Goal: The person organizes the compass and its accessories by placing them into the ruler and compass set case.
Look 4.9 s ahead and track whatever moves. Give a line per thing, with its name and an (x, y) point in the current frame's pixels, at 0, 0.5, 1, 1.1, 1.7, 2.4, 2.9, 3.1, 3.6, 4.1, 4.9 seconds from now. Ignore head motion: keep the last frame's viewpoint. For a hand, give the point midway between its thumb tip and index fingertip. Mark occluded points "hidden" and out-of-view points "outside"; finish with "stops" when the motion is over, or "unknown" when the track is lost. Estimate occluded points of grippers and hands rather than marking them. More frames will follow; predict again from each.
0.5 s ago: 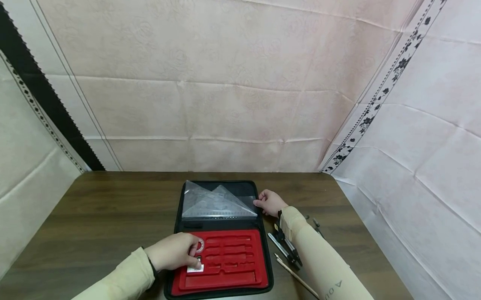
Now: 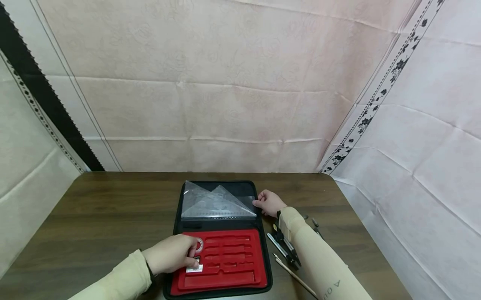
wooden pencil: hidden (131, 278) (131, 278) (130, 279) (129, 272) (201, 258) (220, 276) (219, 280) stops
left hand: (193, 264) (153, 249) (137, 271) (136, 273) (135, 268) (210, 259) (230, 280) (227, 282) (201, 287) (195, 290) (189, 286)

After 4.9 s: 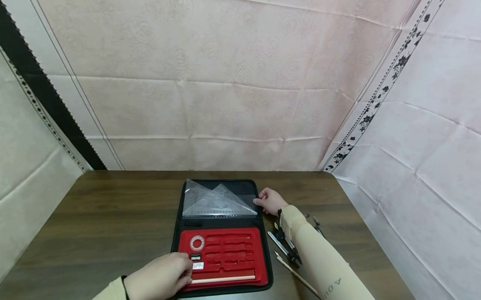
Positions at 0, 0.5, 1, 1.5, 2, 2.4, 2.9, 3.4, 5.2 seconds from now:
left hand: (190, 283) (190, 282) (197, 282) (211, 279) (210, 278) (203, 273) (177, 219) stops

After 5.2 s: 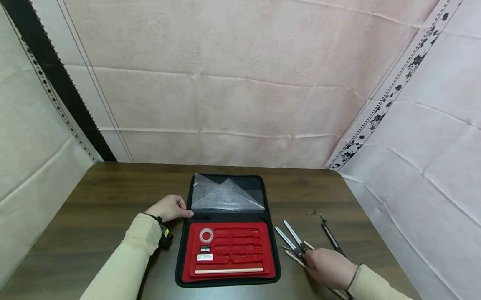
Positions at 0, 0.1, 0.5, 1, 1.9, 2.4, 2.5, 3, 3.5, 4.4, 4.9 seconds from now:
wooden pencil: (311, 271) (311, 271) (312, 268) (243, 258) (221, 268) (223, 267) (223, 268) (228, 267) stops
right hand: (307, 270) (308, 269) (306, 262) (239, 260) (219, 272) (222, 273) (224, 274) (238, 275) (235, 274) (245, 264) (285, 244)

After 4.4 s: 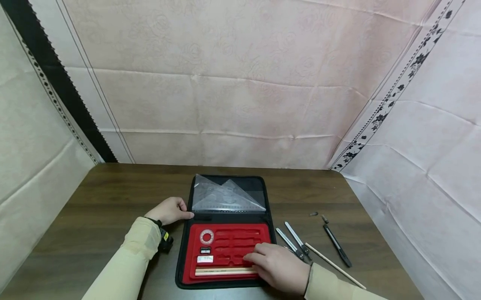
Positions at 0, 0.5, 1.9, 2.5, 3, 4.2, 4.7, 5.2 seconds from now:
wooden pencil: (334, 266) hidden (331, 260) (331, 260) (328, 251) (221, 267) (212, 267) (221, 267)
right hand: (246, 266) (286, 246) (326, 257) (327, 256) (326, 248) (222, 273) (214, 273) (223, 273)

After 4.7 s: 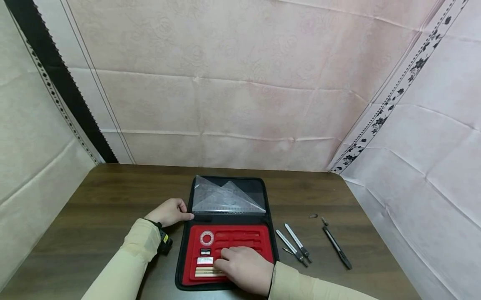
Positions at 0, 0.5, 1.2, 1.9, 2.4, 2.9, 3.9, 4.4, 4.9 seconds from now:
wooden pencil: (213, 268) (221, 268) (229, 267) stops
right hand: (215, 274) (223, 274) (260, 270) (259, 267) (255, 267) (254, 266) (252, 265) (283, 222) (312, 216)

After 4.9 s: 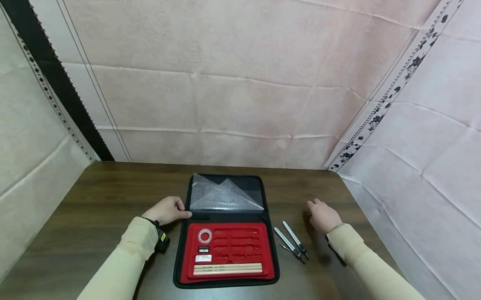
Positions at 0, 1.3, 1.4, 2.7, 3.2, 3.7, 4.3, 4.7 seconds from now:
small metal compass attachment: hidden (284, 214) (267, 220) hidden hidden (222, 256) stops
right hand: (310, 214) (284, 218) (269, 225) (218, 264) (222, 266) (225, 268) (257, 222) (293, 209)

